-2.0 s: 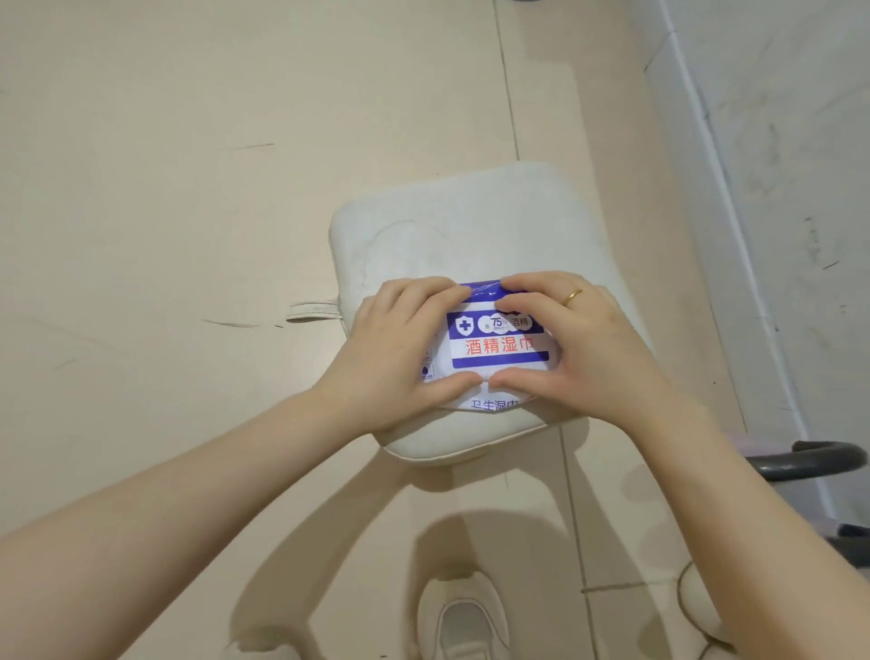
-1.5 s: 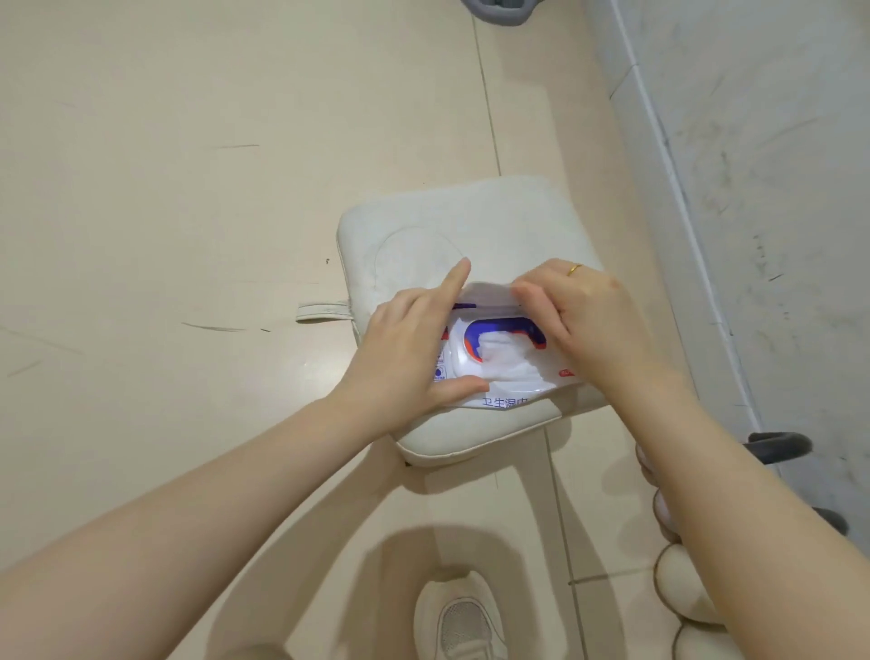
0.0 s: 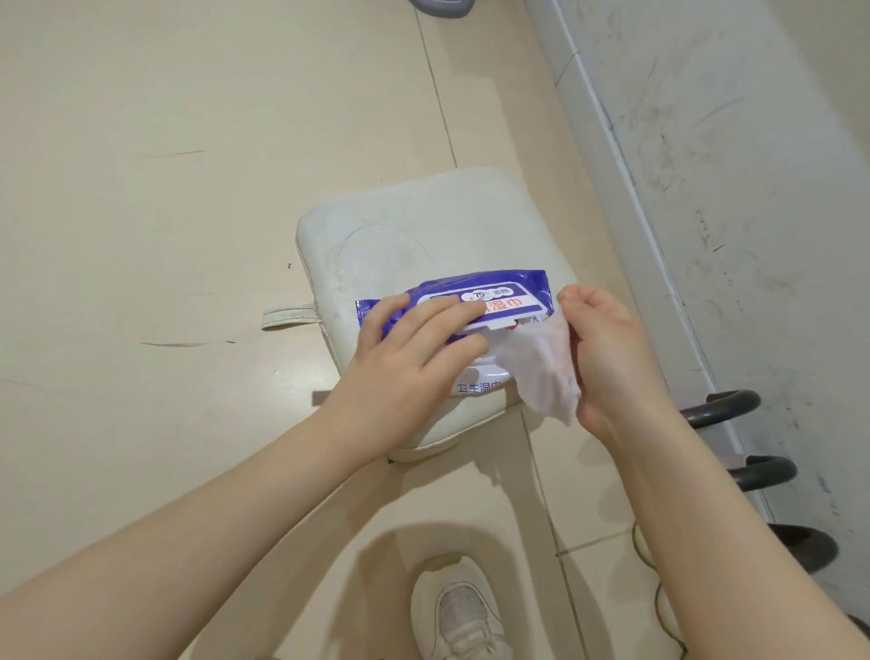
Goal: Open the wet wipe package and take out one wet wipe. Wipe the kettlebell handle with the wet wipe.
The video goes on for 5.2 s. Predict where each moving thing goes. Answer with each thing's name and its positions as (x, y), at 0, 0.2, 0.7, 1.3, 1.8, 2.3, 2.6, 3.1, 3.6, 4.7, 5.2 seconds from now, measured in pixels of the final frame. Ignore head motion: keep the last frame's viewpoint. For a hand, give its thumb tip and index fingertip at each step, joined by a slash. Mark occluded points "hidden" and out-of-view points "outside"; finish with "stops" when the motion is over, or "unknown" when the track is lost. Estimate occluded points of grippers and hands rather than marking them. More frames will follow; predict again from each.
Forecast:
white wet wipe: (541, 362) (559, 382) (617, 473) (744, 465) (745, 461) (734, 453) (764, 422) (690, 407) (724, 391) (714, 398) (724, 402)
left hand: (449, 348)/(472, 332) (439, 363)/(461, 343) (617, 467)/(616, 432) (721, 471)/(743, 478) (711, 433)/(700, 441) (677, 413)/(659, 406) (692, 409)/(692, 404) (695, 419)/(703, 419) (719, 395)/(720, 389) (671, 446)/(674, 422) (688, 446)/(684, 427)
right hand: (554, 293)/(550, 302) (568, 298)/(565, 308) (637, 379)/(626, 387) (749, 414)/(761, 431) (759, 433)/(743, 434) (787, 463)/(778, 461) (746, 406)/(744, 429) (707, 391)/(681, 404) (745, 386)/(720, 394) (714, 396)/(690, 400) (762, 399)/(764, 405)

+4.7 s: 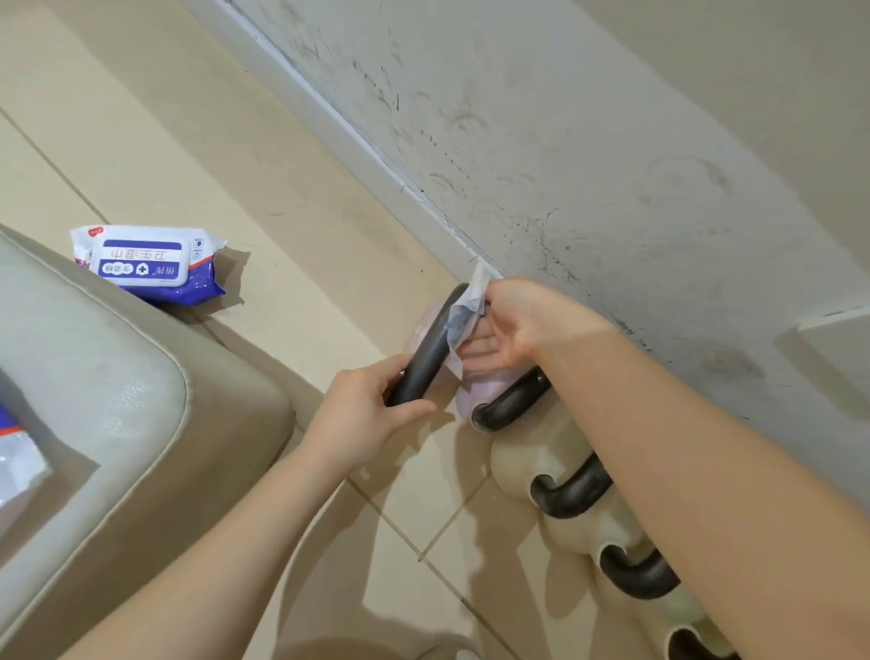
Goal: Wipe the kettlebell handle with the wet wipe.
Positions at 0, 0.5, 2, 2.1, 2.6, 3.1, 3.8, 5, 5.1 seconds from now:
white wet wipe: (469, 305) (479, 305) (496, 293) (479, 295) (461, 333) (449, 318) (487, 303) (473, 301) (472, 302)
left hand: (436, 401)/(433, 366) (456, 388)/(450, 362) (466, 368)/(464, 362) (462, 371)/(466, 347) (380, 307)/(405, 291) (398, 301)/(425, 291) (440, 346)/(451, 332) (441, 354)/(448, 341) (440, 354)/(447, 341)
right hand: (471, 301)/(447, 322) (505, 283)/(527, 278) (465, 339)/(443, 314) (468, 336)/(446, 309) (413, 426)/(434, 381) (424, 339)/(468, 286) (534, 307)/(485, 300) (480, 284)/(515, 286) (475, 287)/(469, 307)

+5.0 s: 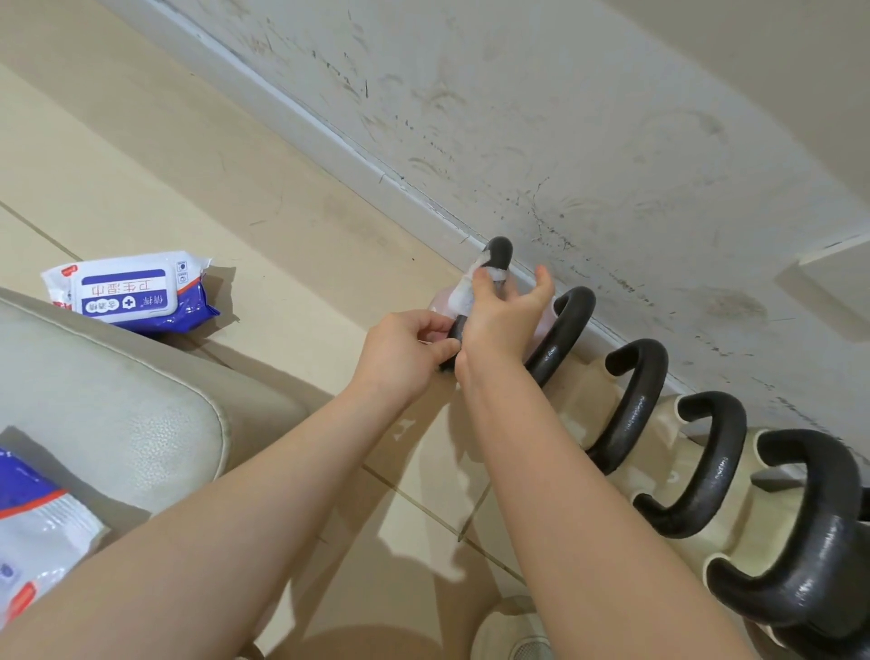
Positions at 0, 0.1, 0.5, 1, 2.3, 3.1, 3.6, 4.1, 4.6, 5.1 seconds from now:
white wet wipe: (476, 283) (475, 284) (472, 289) (447, 341) (438, 333) (471, 291) (446, 311) (466, 323) (488, 269) (452, 312)
left hand: (454, 341)/(458, 327) (453, 341)/(457, 327) (455, 340)/(454, 329) (408, 295)/(423, 288) (367, 325)/(393, 320) (430, 332)/(454, 338) (475, 346)/(449, 357) (472, 355)/(454, 363) (456, 387)/(461, 372) (455, 354)/(447, 371)
right hand: (482, 265)/(515, 262) (477, 269)/(472, 289) (470, 273)/(454, 296) (447, 338)/(463, 321) (457, 373)/(454, 367) (479, 273)/(465, 252) (446, 300)/(449, 306) (471, 275)/(471, 289) (497, 262)/(474, 279) (461, 304)/(442, 310)

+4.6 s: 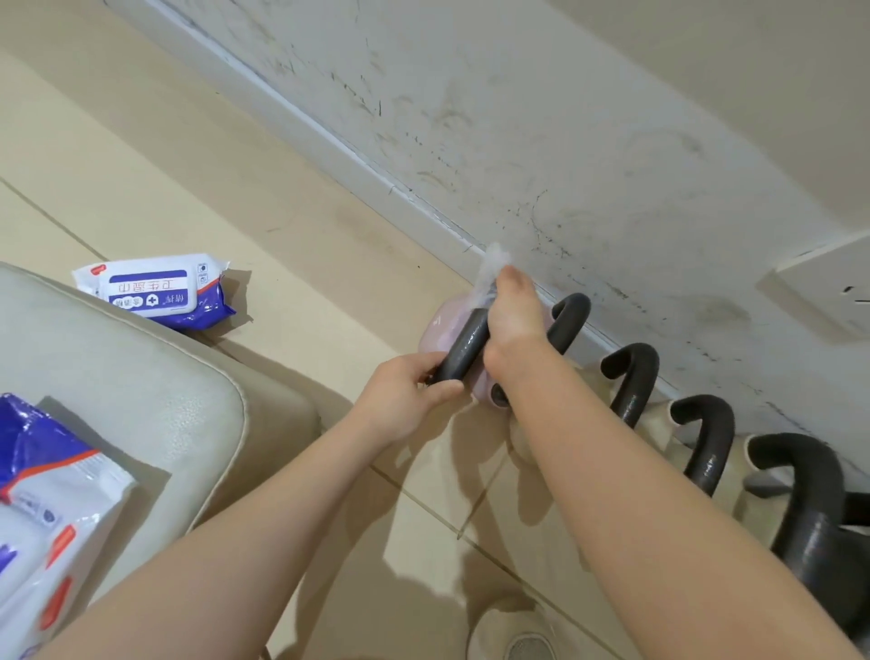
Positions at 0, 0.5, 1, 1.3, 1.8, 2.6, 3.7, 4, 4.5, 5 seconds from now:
white wet wipe: (489, 275) (455, 314) (456, 343) (584, 336) (543, 331) (542, 324) (576, 327) (570, 343) (524, 405) (517, 350)
left hand: (458, 384)/(462, 371) (457, 353)/(449, 369) (445, 356)/(434, 306) (460, 327)/(482, 315) (539, 377)/(518, 354) (538, 400)/(516, 407) (539, 373)/(519, 386) (542, 373)/(521, 379) (482, 330)/(515, 366) (433, 345)/(474, 362)
right hand: (497, 268)/(476, 284) (463, 306)/(445, 313) (464, 357)/(440, 350) (611, 332)/(581, 333) (561, 330)/(537, 309) (562, 334)/(528, 319) (586, 307)/(560, 311) (591, 312)/(543, 310) (531, 387)/(501, 372) (484, 406)/(509, 351)

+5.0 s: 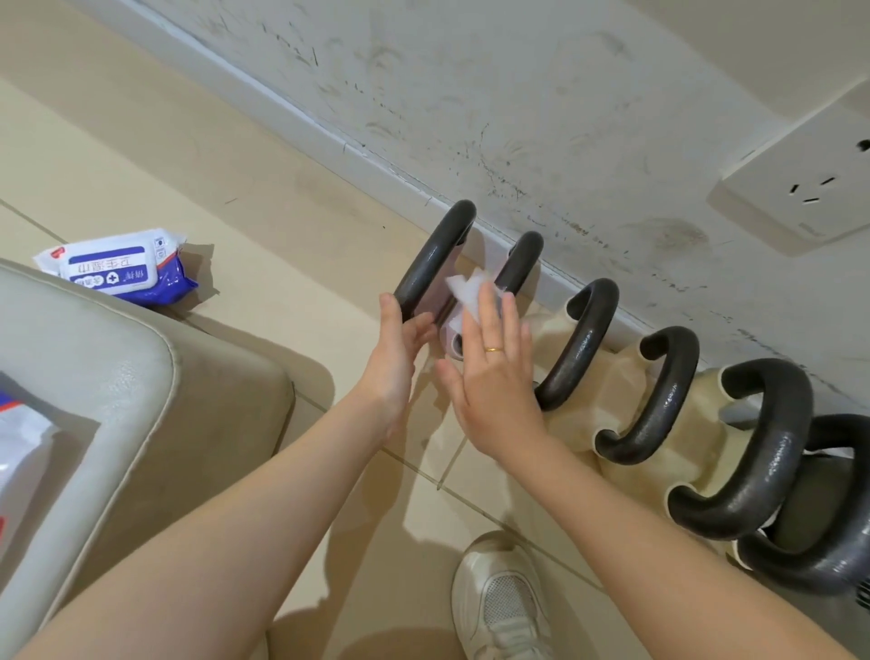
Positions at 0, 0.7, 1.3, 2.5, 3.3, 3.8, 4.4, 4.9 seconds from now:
white wet wipe: (470, 294) (467, 278) hidden (495, 259) (509, 307) (521, 313) (482, 367) (505, 373)
left hand: (383, 295)/(435, 313) (414, 342)/(430, 345) (466, 359)/(465, 339) (492, 337)/(475, 332) (502, 307)/(484, 330) (483, 283)/(513, 322) (472, 318)/(494, 335) (472, 346)/(502, 355)
right hand: (439, 351)/(465, 297) (456, 349)/(472, 302) (449, 301)/(475, 313) (490, 237)/(503, 286) (529, 270)/(482, 277) (478, 326)/(511, 292) (489, 358)/(483, 337) (514, 422)/(524, 412)

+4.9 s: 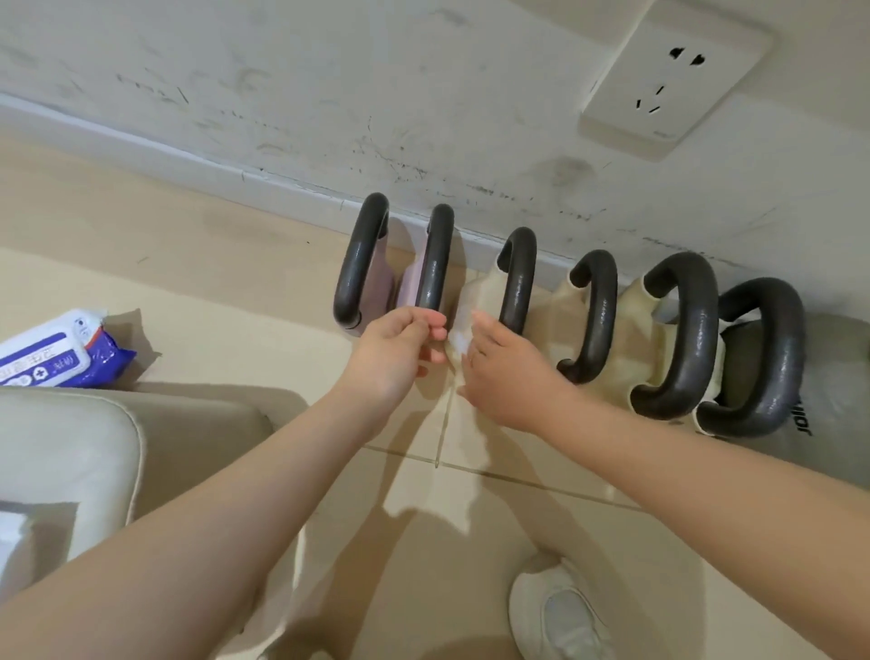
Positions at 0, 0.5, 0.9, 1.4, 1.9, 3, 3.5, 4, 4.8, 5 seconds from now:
white wet wipe: (461, 340) (471, 309) (496, 281) (505, 240) (507, 234) (532, 282) (523, 366) (498, 279) (491, 242) (497, 298)
left hand: (420, 322)/(449, 321) (447, 344)/(466, 339) (524, 329)/(505, 320) (529, 324)/(512, 331) (516, 333)/(509, 345) (499, 309)/(522, 309) (487, 308)/(507, 314) (465, 292)/(506, 309) (435, 290)/(491, 315) (429, 285)/(486, 307)
right hand: (483, 380)/(489, 369) (503, 347)/(499, 327) (507, 302)/(483, 287) (520, 248)/(504, 263) (516, 213)/(487, 234) (509, 299)/(523, 258) (472, 394)/(507, 341) (494, 328)/(487, 282) (513, 245)/(482, 252) (501, 348)/(485, 317)

